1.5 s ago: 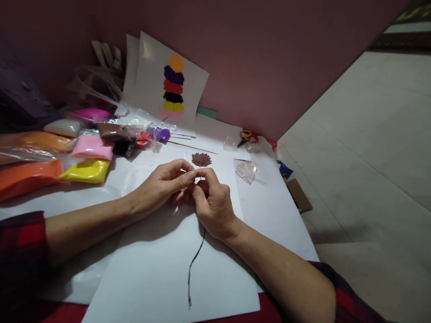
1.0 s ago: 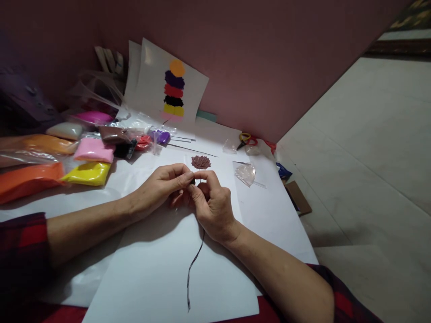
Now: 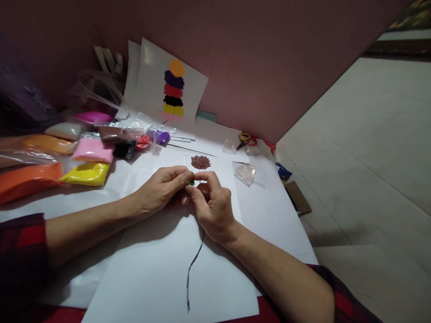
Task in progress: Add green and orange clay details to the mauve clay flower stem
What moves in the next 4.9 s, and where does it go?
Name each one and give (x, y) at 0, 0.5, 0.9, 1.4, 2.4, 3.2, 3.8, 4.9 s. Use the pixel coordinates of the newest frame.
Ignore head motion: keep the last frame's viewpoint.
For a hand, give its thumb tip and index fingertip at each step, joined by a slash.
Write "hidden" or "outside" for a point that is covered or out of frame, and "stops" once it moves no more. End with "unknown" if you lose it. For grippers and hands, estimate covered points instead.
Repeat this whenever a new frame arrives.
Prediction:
left hand: (202, 173)/(187, 193) (201, 176)/(189, 187) (198, 170)/(190, 189) (197, 172)/(188, 188) (201, 176)/(188, 188) (195, 181)/(191, 183) (193, 184)/(191, 185) (196, 180)/(194, 182)
right hand: (189, 187)/(189, 180) (195, 187)/(192, 182) (192, 186)/(190, 178) (193, 185)/(191, 178) (191, 188)/(194, 187) (194, 184)/(190, 183) (194, 188)/(196, 187) (195, 182)/(197, 184)

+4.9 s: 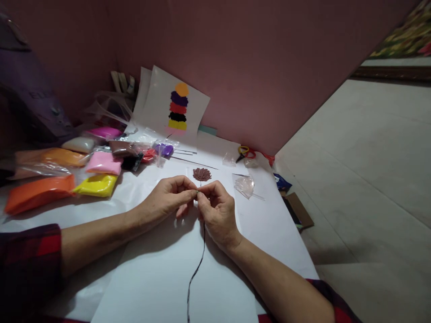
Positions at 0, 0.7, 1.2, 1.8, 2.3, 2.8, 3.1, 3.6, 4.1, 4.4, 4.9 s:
right hand: (198, 194)/(199, 196) (200, 194)/(202, 193) (199, 192)/(200, 193) (199, 189)/(200, 196) (202, 187)/(204, 193) stops

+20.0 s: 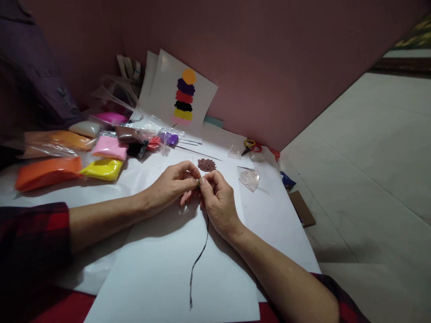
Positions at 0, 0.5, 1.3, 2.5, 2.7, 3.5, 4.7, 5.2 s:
small green clay offcut: hidden hidden hidden hidden hidden hidden (193, 180) (174, 217)
right hand: (201, 178)/(202, 187) (200, 178)/(201, 187) (202, 174)/(203, 186) (196, 181)/(195, 185) (197, 184)/(196, 187) (202, 179)/(199, 178) stops

